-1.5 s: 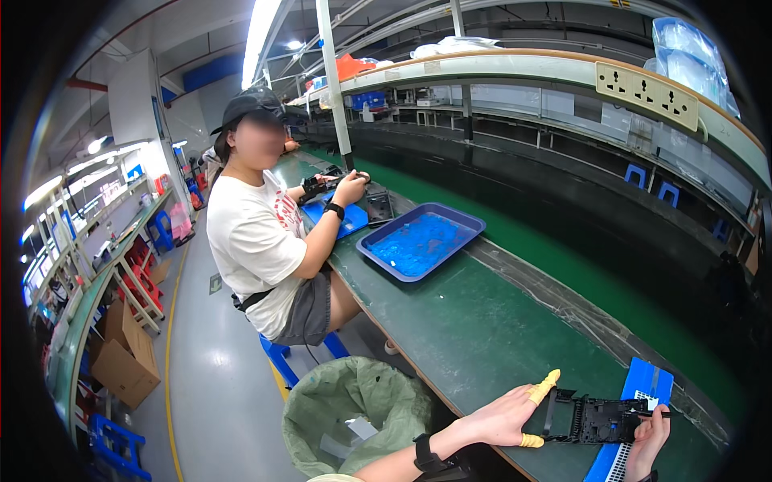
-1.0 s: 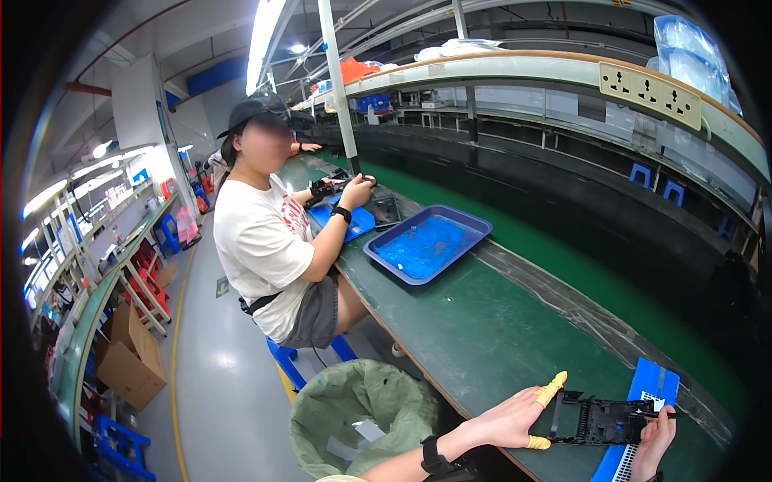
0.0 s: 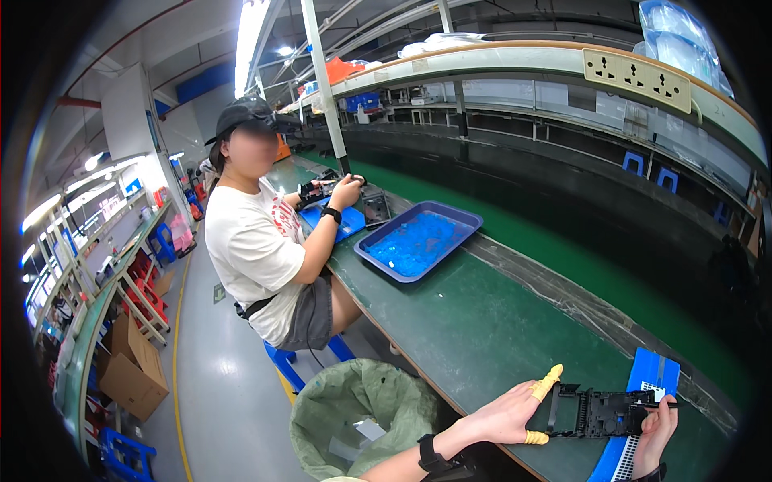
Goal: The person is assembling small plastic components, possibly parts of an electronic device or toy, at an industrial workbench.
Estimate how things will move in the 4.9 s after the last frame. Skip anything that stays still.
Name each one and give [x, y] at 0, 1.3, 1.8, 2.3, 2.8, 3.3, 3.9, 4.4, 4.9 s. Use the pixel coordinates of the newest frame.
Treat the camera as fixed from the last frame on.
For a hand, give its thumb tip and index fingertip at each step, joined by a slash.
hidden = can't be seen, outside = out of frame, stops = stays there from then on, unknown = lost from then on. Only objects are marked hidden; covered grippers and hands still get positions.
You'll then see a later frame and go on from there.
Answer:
black plastic housing: [596, 412] hidden [598, 413] [598, 413] [599, 414] [597, 414] [594, 414] [536, 349] [509, 350]

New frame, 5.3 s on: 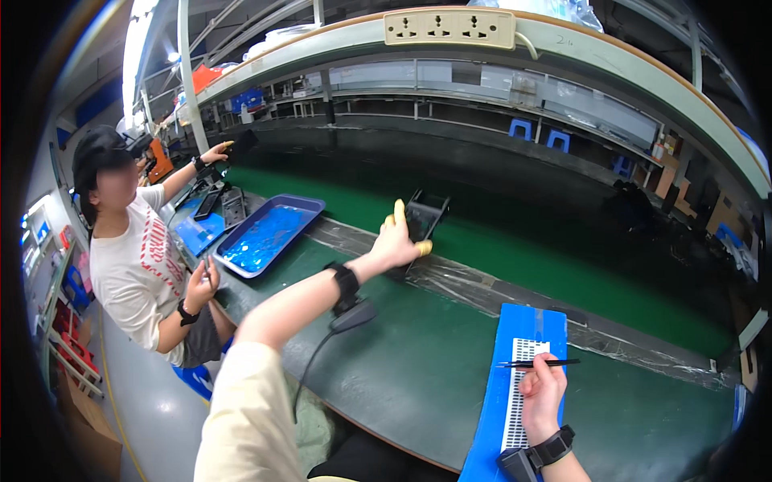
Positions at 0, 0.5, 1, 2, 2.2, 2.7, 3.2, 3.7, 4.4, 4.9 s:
black plastic housing: [423, 219] [417, 202] stops
black tweezers: [540, 363] [546, 361] [553, 358] [555, 360] [552, 359] [549, 358] [545, 357] [541, 356] [587, 343] [576, 351]
left hand: [424, 249]/[393, 202] [394, 310]/[385, 264] [372, 347]/[355, 307] [366, 343]/[362, 312] [364, 341]/[356, 306] [381, 334]/[363, 299] [379, 336]/[356, 300] [369, 345]/[348, 307] [351, 348]/[349, 343] [350, 356]/[342, 354]
right hand: [539, 356]/[540, 356] [545, 353]/[545, 354] [554, 349]/[550, 348] [558, 351]/[552, 351] [557, 349]/[551, 350] [558, 338]/[542, 332] [538, 347]/[525, 333] [546, 348]/[535, 341] [592, 338]/[592, 336] [570, 349]/[573, 347]

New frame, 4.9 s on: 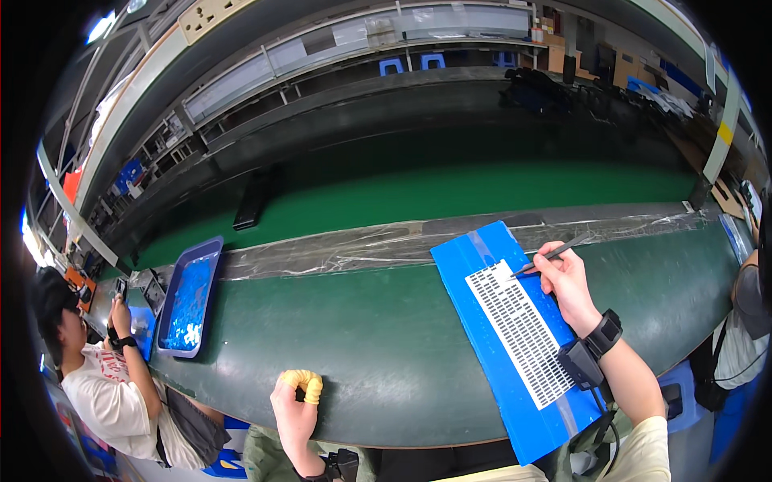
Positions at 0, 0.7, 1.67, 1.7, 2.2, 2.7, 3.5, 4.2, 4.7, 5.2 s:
left hand: [319, 381]/[310, 383] [321, 379]/[313, 379] [328, 376]/[325, 369] [326, 376]/[324, 369] [321, 376]/[317, 372] stops
right hand: [538, 257]/[541, 254] [532, 261]/[537, 258] [553, 245]/[553, 242] [552, 245]/[551, 241] [538, 253]/[541, 248] [536, 253]/[539, 250] [541, 252]/[543, 249] [538, 254]/[541, 250] [538, 256]/[542, 250] [543, 247]/[544, 243]

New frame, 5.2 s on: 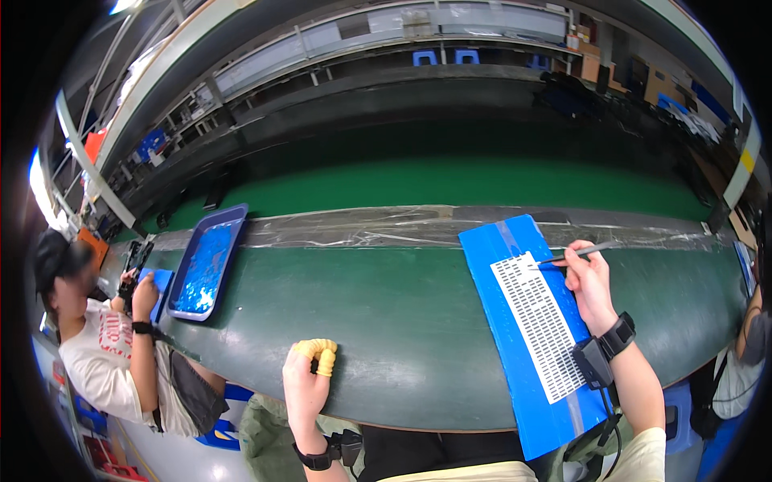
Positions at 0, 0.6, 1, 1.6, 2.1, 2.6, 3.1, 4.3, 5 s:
left hand: [332, 352]/[327, 349] [344, 354]/[340, 350] [342, 349]/[336, 345] [344, 349]/[342, 348] [338, 354]/[342, 331] [347, 350]/[328, 316] [351, 351]/[335, 320] unknown
right hand: [569, 250]/[570, 247] [582, 247]/[577, 250] [582, 244]/[579, 248] [583, 241]/[587, 264] [584, 244]/[580, 257] stops

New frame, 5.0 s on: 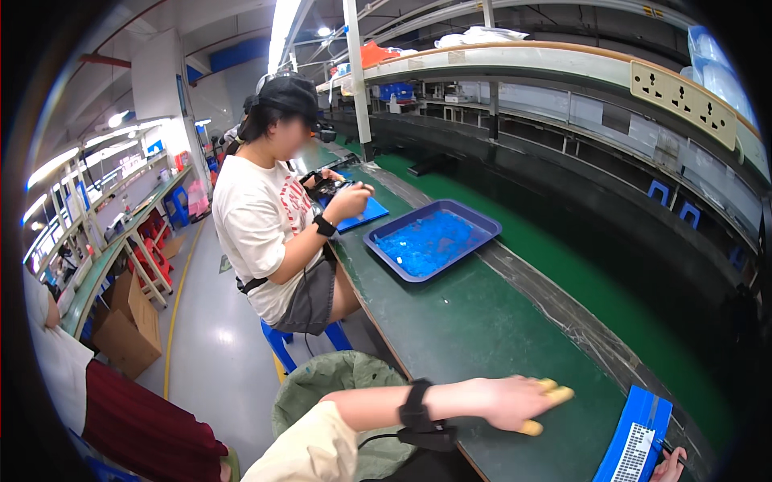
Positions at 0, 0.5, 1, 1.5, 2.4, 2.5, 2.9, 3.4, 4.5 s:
left hand: [533, 429]/[568, 390] [609, 367]/[614, 368] [595, 342]/[605, 345] [596, 351]/[603, 353] [591, 354]/[600, 357] [591, 354]/[600, 357] [594, 357]/[602, 358] [597, 360]/[601, 357] [598, 350]/[602, 353]

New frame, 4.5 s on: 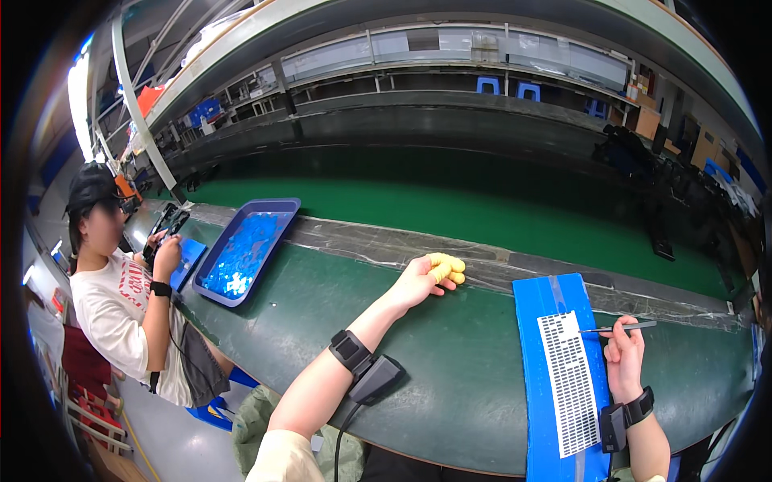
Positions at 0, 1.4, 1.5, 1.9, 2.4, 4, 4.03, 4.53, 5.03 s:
black tweezers: [619, 328] [621, 325] [626, 322] [623, 308] stops
left hand: [451, 267]/[460, 266] [382, 323]/[393, 321] [323, 363]/[335, 362] [248, 449]/[245, 437] [191, 466]/[239, 431] [268, 461]/[271, 430] [267, 458]/[271, 430] [272, 445]/[277, 439] [272, 447]/[277, 437]
right hand: [620, 322]/[620, 320] [620, 319]/[619, 317] [625, 315]/[621, 312] [627, 303]/[621, 297] stops

